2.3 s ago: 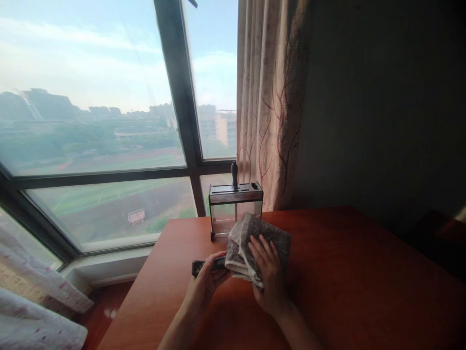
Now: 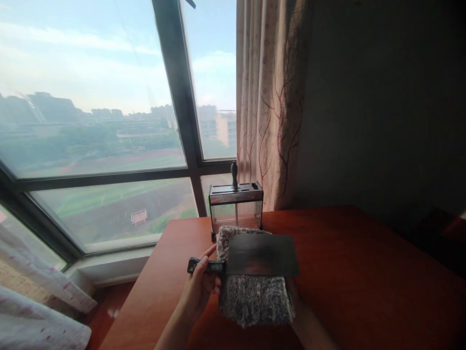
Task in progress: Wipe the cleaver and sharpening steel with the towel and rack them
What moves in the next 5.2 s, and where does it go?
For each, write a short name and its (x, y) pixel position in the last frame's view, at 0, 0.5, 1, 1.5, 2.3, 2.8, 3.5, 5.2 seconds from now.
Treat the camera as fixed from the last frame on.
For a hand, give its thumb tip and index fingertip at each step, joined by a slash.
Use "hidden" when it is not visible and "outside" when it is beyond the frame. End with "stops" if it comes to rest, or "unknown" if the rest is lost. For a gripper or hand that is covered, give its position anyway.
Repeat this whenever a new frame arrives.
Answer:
cleaver with black handle: (250, 257) (237, 236) (252, 246) (256, 251) (244, 238) (245, 234) (243, 233) (240, 233)
gray-brown fluffy towel: hidden (274, 264) (273, 272) (258, 283) (284, 249) (261, 270) (270, 257) (263, 265)
left hand: (209, 256)/(214, 245) (203, 252)/(211, 246) (215, 257)/(223, 249) (219, 256)/(223, 251) (214, 259)/(222, 254) (219, 261)/(224, 253) (219, 264)/(223, 252) (211, 260)/(217, 252)

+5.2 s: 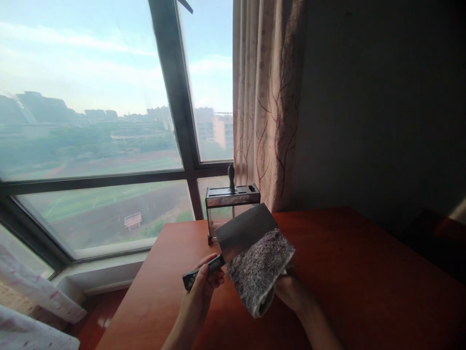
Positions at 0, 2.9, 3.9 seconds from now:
gray-brown fluffy towel: (261, 269) (272, 264) (270, 261)
right hand: (268, 276)/(270, 259) (287, 253)/(279, 250) (287, 251)/(277, 248)

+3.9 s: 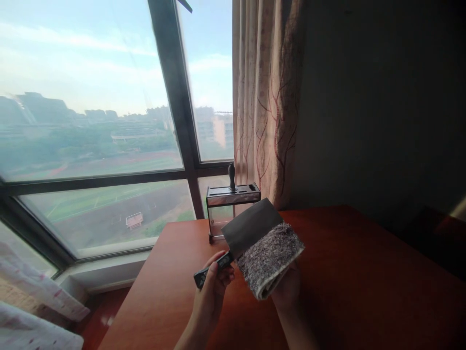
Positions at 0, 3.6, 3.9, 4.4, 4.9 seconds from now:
cleaver with black handle: (244, 231) (259, 243) (248, 238) (242, 234) (247, 238)
left hand: (216, 263)/(221, 254) (241, 276)/(244, 262) (226, 269)/(230, 259) (216, 267)/(222, 255) (225, 271)/(230, 260)
right hand: (287, 249)/(276, 246) (285, 243)/(268, 241) (277, 245)/(262, 240) (279, 248)/(266, 240) (274, 250)/(270, 242)

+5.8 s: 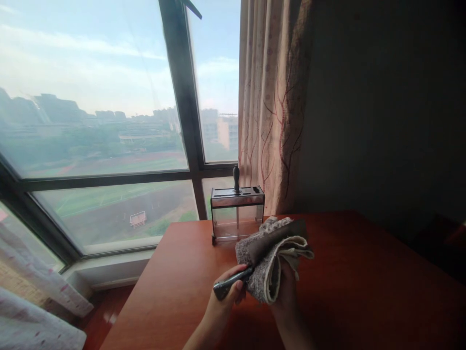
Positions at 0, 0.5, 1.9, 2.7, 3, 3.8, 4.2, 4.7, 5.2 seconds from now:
cleaver with black handle: (262, 248) (253, 238) (261, 243) (257, 248) (259, 240) (241, 246) (231, 252) (235, 251) (232, 247)
gray-brown fluffy towel: (275, 260) (257, 259) (263, 264) (275, 259) (259, 262) (291, 247) (272, 264) (285, 250) (284, 251)
left hand: (241, 280)/(245, 267) (235, 273)/(238, 263) (228, 275)/(230, 252) (233, 277)/(239, 269) (233, 277)/(237, 268) (209, 251)/(217, 257) (204, 241)/(206, 249) (208, 247)/(212, 254) (206, 247)/(209, 252)
right hand: (276, 254)/(269, 251) (256, 261)/(258, 248) (260, 266)/(265, 249) (276, 254)/(273, 246) (253, 264)/(254, 253) (286, 245)/(289, 234) (268, 269)/(269, 252) (281, 249)/(284, 240) (280, 250)/(281, 242)

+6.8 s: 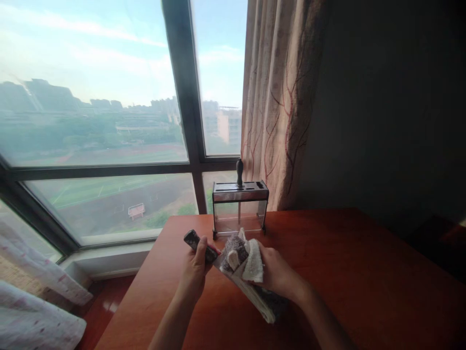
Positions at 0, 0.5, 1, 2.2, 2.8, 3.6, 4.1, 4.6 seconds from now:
cleaver with black handle: (221, 261) (226, 262) hidden (211, 262) (228, 267) (233, 254) (243, 245) (241, 233)
gray-brown fluffy towel: (248, 268) (243, 267) (239, 265) (234, 263) (258, 281) (274, 262) (283, 235) (288, 243)

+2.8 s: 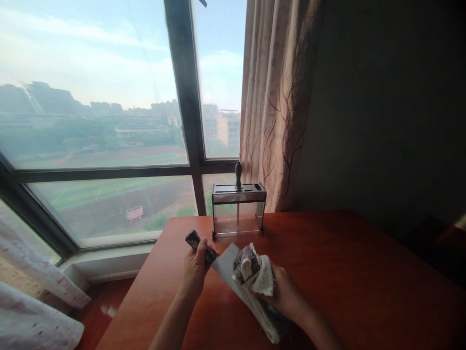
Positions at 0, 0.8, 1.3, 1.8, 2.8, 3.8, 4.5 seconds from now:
cleaver with black handle: (226, 265) (231, 254) (241, 245) (240, 233) (260, 239) (260, 230) (268, 239)
gray-brown fluffy towel: (256, 280) (272, 261) (280, 236) (285, 243) (297, 240) (258, 253) (303, 241)
left hand: (209, 238)/(213, 252) (207, 240)/(210, 249) (217, 243)/(223, 253) (212, 242)/(216, 251) (228, 252)/(239, 253) (235, 255)/(236, 245) (243, 257)/(246, 256)
right hand: (256, 292)/(255, 273) (270, 255)/(270, 247) (283, 227)/(283, 224) (297, 233)/(286, 227) (305, 234)/(298, 226) (253, 259)/(258, 244) (309, 235)/(305, 227)

